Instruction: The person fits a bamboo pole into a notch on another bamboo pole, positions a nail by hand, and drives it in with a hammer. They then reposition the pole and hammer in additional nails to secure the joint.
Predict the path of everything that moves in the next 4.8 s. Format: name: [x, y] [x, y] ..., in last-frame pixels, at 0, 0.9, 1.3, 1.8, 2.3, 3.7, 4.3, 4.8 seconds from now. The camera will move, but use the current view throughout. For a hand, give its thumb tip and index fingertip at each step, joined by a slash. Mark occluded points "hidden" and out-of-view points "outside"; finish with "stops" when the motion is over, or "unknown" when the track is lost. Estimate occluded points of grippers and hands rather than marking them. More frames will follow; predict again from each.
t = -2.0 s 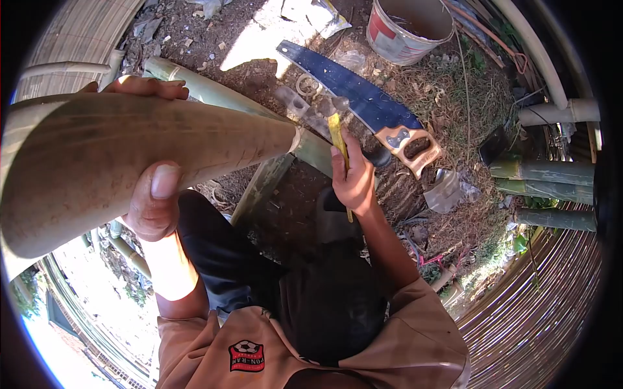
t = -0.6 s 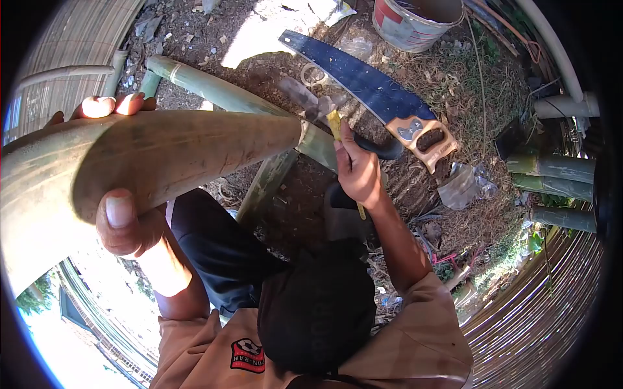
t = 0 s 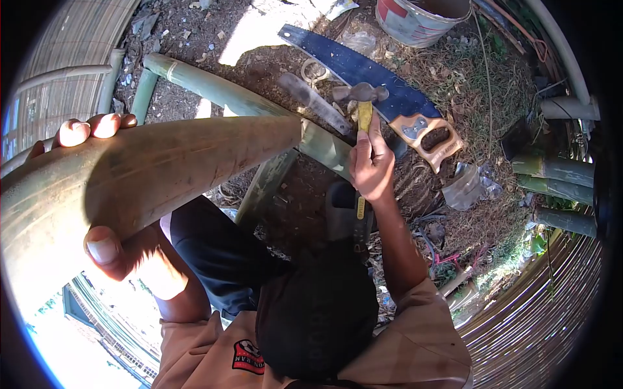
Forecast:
yellow-handled claw hammer: [364, 128] [352, 132] [373, 153] [371, 150] [376, 142] [394, 136] hidden hidden
tan bamboo pole: [141, 177] [125, 182] [77, 184] [61, 181] [50, 191] [139, 177] hidden [84, 249]
left hand: [99, 253]/[55, 152] [99, 267]/[48, 149] [93, 243]/[83, 86] [130, 236]/[70, 158] [137, 273]/[77, 169] [48, 208]/[44, 155] [76, 237]/[68, 150] [84, 151]/[93, 114]
right hand: [355, 138]/[359, 116] [351, 136]/[353, 114] [359, 153]/[378, 128] [355, 152]/[374, 125] [365, 149]/[379, 120] [384, 165]/[407, 143] unknown

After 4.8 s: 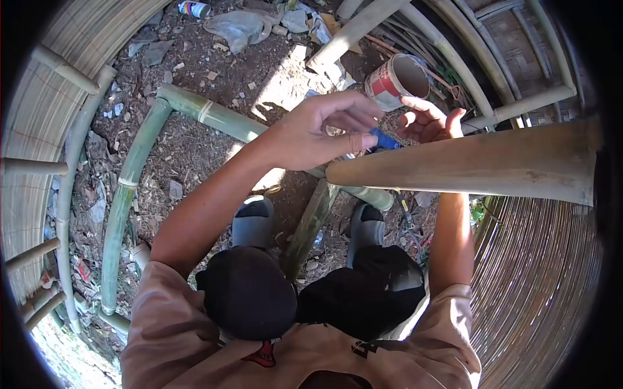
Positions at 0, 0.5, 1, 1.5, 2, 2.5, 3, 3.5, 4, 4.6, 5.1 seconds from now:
tan bamboo pole: [477, 163] [396, 157] [372, 160] [393, 182] [401, 187] [407, 192] [391, 186] [378, 179] [375, 176] [377, 178] [376, 182]
left hand: [372, 142]/[378, 119] [312, 151]/[317, 143] [320, 161]/[325, 147] [367, 186]/[372, 157] [370, 190]/[371, 155] [366, 192]/[370, 160] [313, 107]/[311, 104] [326, 80]/[322, 79] [334, 83]/[333, 77] [336, 79]/[340, 77] [332, 146]/[331, 147]
right hand: [466, 108]/[402, 100] [456, 116]/[399, 121] [401, 110]/[376, 153] [408, 172]/[411, 133] [409, 207]/[412, 155] [395, 206]/[408, 156] [435, 157]/[416, 163] [452, 149]/[415, 148] [437, 150]/[413, 145] [419, 141]/[410, 146] [406, 149]/[408, 150]

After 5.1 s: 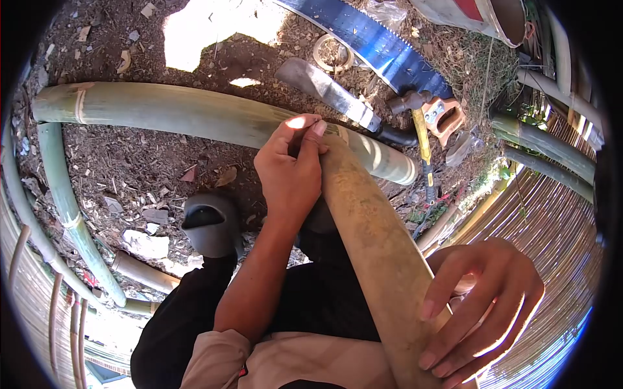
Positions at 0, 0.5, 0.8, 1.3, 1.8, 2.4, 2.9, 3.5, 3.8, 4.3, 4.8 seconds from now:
yellow-handled claw hammer: [422, 138] [422, 138] [422, 138] [422, 138] [427, 134] [400, 125] [395, 126] [405, 133] [390, 132] [413, 116] [380, 133]
tan bamboo pole: [391, 272] [389, 261] [386, 261] [398, 275] [398, 275] [398, 275] [398, 275] [398, 275] [396, 263] [395, 257] [392, 256]
left hand: [321, 123]/[320, 120] [323, 132]/[320, 121] [324, 135]/[319, 123] [325, 133]/[322, 131] [326, 136]/[309, 111] [327, 135]/[316, 115] [328, 137]/[312, 112] [355, 233]/[377, 220] [436, 337]/[454, 336] [436, 333]/[442, 337] [436, 333]/[440, 341]
right hand: [450, 365]/[452, 370] [454, 350]/[457, 364] [448, 344]/[449, 366] [464, 121]/[460, 102] [418, 139]/[434, 121] [421, 126]/[406, 93] [408, 140]/[390, 114] [414, 139]/[413, 99] [410, 149]/[401, 120] [434, 130]/[422, 91] [430, 130]/[429, 90]

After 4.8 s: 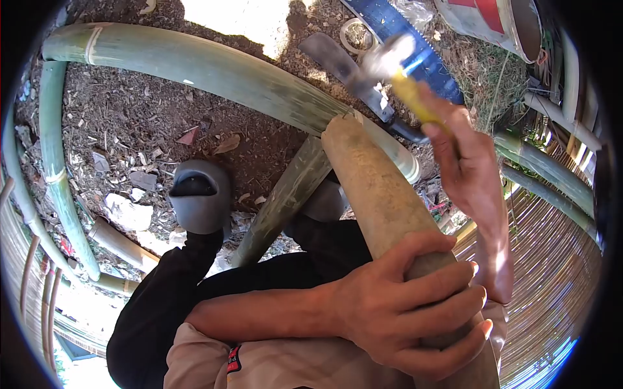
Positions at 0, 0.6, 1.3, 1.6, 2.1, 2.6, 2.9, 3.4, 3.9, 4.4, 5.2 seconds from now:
yellow-handled claw hammer: [414, 100] [440, 95] [390, 123] [395, 124] [456, 105] [401, 119] [411, 122] [407, 121] [427, 135] [410, 256] [436, 185]
tan bamboo pole: [409, 238] [408, 241] [409, 247] [408, 250] [405, 248] [406, 250] [405, 249] [403, 250] [424, 279] outside [534, 372]
left hand: [462, 320]/[477, 322] [461, 321]/[477, 325] [457, 316]/[474, 324] [457, 316]/[473, 324] [454, 320]/[467, 329] [453, 314]/[469, 328] [451, 319]/[468, 330] [449, 312]/[466, 323] [448, 365]/[469, 356] outside [400, 385]/[468, 347]
right hand: [456, 111]/[458, 74] [439, 128]/[436, 90] [418, 156]/[411, 121] [443, 145]/[446, 104] [447, 140]/[455, 102] [416, 153]/[415, 120] [415, 147]/[418, 112] [410, 146]/[414, 114] [421, 152]/[431, 136] [411, 263]/[424, 254] [428, 192]/[443, 173]

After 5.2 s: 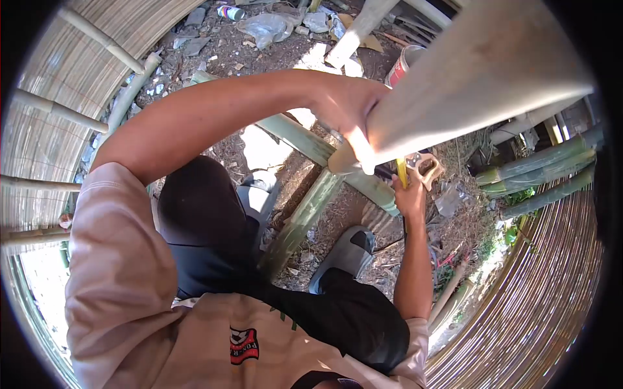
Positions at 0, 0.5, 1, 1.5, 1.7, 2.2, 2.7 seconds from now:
yellow-handled claw hammer: [402, 175] [408, 181] [408, 179] [407, 188] stops
tan bamboo pole: [458, 88] [349, 85] [371, 123] [408, 125] [400, 123] [394, 119] [385, 126]
left hand: [368, 169]/[398, 130] [335, 160]/[355, 135] [367, 141]/[377, 128] [413, 69]/[415, 112] [418, 70]/[402, 127] [425, 76]/[414, 122] [438, 105]/[441, 102]
right hand: [395, 176]/[404, 167] [406, 189]/[410, 188] [407, 186]/[413, 186] [375, 122]/[378, 120] [348, 112]/[346, 110] [325, 105]/[322, 103] [362, 88]/[366, 82]

